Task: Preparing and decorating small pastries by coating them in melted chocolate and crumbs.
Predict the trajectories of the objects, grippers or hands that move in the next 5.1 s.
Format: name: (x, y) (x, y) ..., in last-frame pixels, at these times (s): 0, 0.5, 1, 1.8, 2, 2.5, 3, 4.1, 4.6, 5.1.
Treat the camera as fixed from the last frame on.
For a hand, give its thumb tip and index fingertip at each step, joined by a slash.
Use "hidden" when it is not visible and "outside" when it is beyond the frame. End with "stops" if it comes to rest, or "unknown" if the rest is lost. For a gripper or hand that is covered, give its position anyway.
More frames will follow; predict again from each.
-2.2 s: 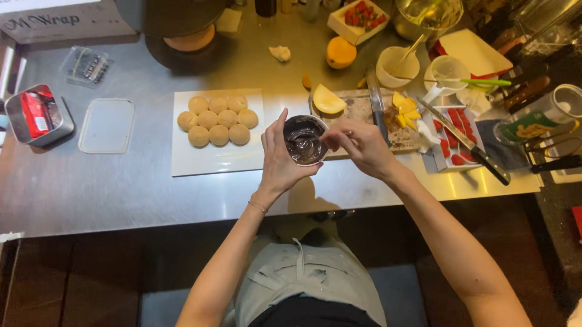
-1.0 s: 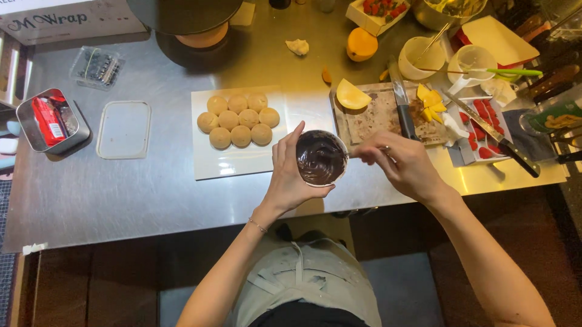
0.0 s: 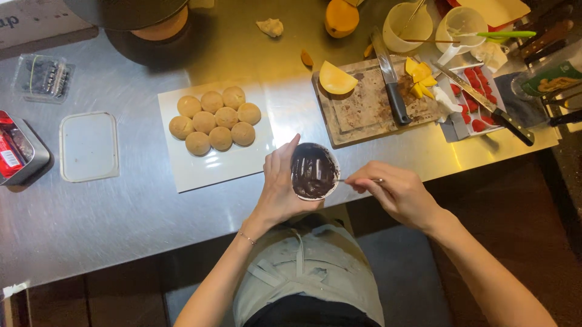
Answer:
white cup of melted chocolate: (314, 172) (313, 165) (313, 161) (315, 169) (315, 169) (324, 186) outside outside outside outside
long metal spoon: (347, 181) (340, 161) (339, 168) (342, 174) (344, 176) (356, 189) outside outside outside outside
left hand: (321, 198)/(294, 135) (327, 185)/(296, 136) (325, 187)/(294, 135) (279, 210)/(277, 197) (265, 278)/(272, 263) (331, 216)/(315, 166) outside outside outside outside
right hand: (359, 184)/(351, 180) (349, 168)/(341, 163) (349, 173)/(342, 167) (349, 173)/(342, 173) (358, 175)/(347, 173) (360, 184)/(341, 177) outside unknown

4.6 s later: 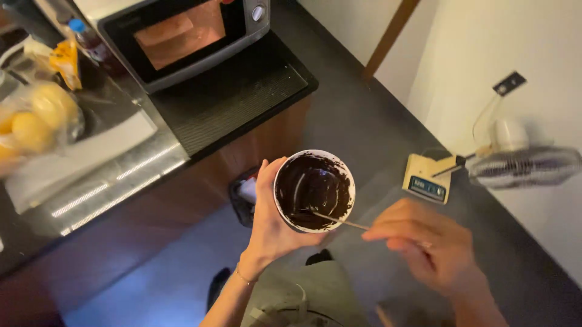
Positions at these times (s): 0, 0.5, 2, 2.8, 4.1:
white cup of melted chocolate: (315, 192) (342, 120) (253, 14) (267, 21) (263, 26)
long metal spoon: (359, 226) (395, 103) outside outside outside
left hand: (330, 230)/(283, 159) (363, 145)/(312, 103) (276, 24)/(231, 10) (288, 37)/(241, 15) (287, 44)/(237, 27)
right hand: (386, 238)/(375, 230) (402, 103)/(393, 112) outside outside outside

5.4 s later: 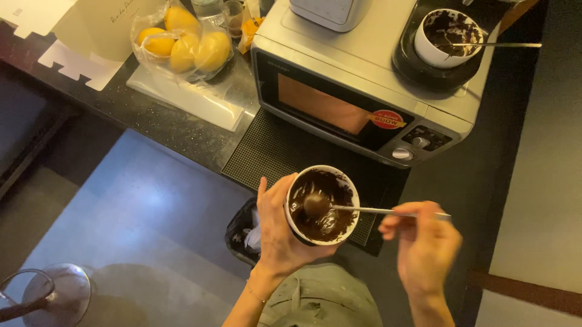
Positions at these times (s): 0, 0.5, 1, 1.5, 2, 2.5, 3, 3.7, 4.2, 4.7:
white cup of melted chocolate: (322, 205) (336, 193) (336, 191) (356, 87) (358, 59) (369, 49) stops
long metal spoon: (375, 211) (431, 234) (392, 222) (401, 95) (397, 50) (409, 39) stops
microwave door: (325, 105) (325, 105) (325, 105) (325, 105) (325, 105) (325, 105) (325, 105) (306, 135) (237, 147) (237, 147)
microwave timer knob: (402, 154) (402, 154) (402, 154) (402, 154) (402, 154) (386, 162) (388, 160) hidden hidden hidden
left hand: (341, 238)/(295, 179) (353, 229)/(306, 161) (354, 227)/(308, 160) (376, 120)/(327, 64) (380, 81)/(331, 42) (329, 175)/(326, 158) (378, 158)/(377, 145) (362, 220)/(349, 194) (203, 227)/(199, 219) (203, 228)/(199, 220)
right hand: (430, 205)/(399, 212) (509, 293)/(482, 263) (443, 255)/(418, 230) (448, 236)/(413, 210) (444, 219)/(415, 208) (383, 163)/(381, 158) (400, 160)/(383, 158) (375, 184)/(370, 178) (329, 93)/(331, 91) (331, 97)/(333, 98)

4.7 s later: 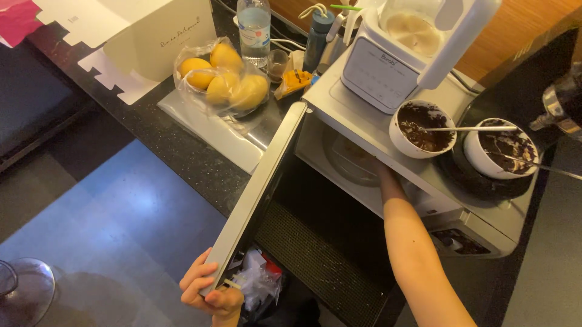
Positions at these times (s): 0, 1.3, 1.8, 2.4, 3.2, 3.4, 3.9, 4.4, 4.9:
microwave door: (259, 200) (259, 197) (265, 198) (357, 187) (352, 188) (358, 189) stops
microwave timer knob: hidden hidden hidden (431, 246) (422, 238) stops
left hand: (209, 294)/(205, 278) (214, 292)/(211, 274) (236, 294)/(229, 280) (430, 242)/(447, 215) (439, 254)/(445, 211) (439, 255)/(446, 210) (440, 239)/(456, 208) (448, 234)/(462, 213) (446, 233)/(461, 212)
right hand: (357, 149)/(357, 150) (352, 144)/(351, 147) (347, 144)/(348, 145) (420, 248)/(416, 247) (408, 232)/(414, 240) (406, 232)/(415, 237) (417, 237)/(402, 237) (398, 249)/(397, 269) (421, 271)/(415, 270)

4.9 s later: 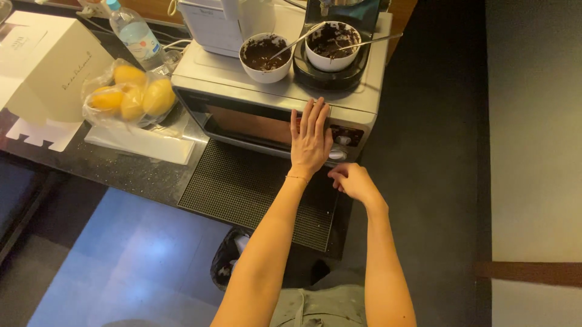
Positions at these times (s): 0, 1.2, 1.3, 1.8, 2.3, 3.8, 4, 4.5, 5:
left hand: (328, 130)/(325, 105) (327, 129)/(322, 97) (326, 128)/(322, 96) (337, 137)/(320, 98) (339, 144)/(320, 98) (235, 158)/(281, 143) (192, 159)/(236, 133) (192, 169)/(196, 168) (149, 185)/(148, 180)
right hand: (333, 174)/(331, 177) (331, 155)/(333, 152) (333, 153)/(335, 152) (337, 155)/(335, 151) (338, 150)/(338, 139) (262, 195)/(253, 170) (277, 169)/(277, 157) (243, 187)/(242, 184) (212, 193)/(208, 191)

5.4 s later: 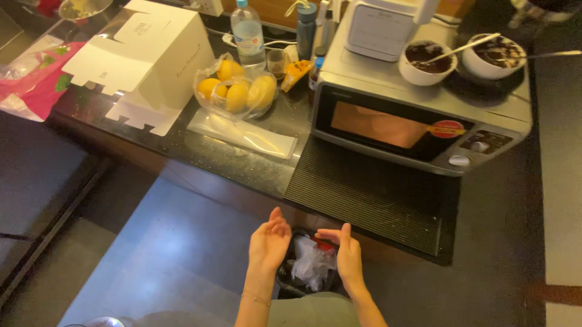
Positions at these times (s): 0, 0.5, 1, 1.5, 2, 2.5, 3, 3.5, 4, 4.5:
left hand: (272, 221)/(275, 212) (295, 250)/(299, 244) (303, 301)/(307, 293) (330, 252)/(340, 241) (341, 245)/(339, 238) (332, 216)/(334, 209) (395, 215)/(395, 211) (413, 222)/(415, 222) (415, 223)/(416, 221) (348, 258)/(344, 254)
right hand: (348, 225)/(321, 231) (440, 240)/(420, 234) (497, 216)/(498, 209) (490, 205)/(464, 198) (426, 207)/(424, 204) (426, 221)/(427, 220) (465, 230)/(460, 229) (476, 247)/(474, 242) (479, 243)/(473, 238) (424, 234)/(423, 231)

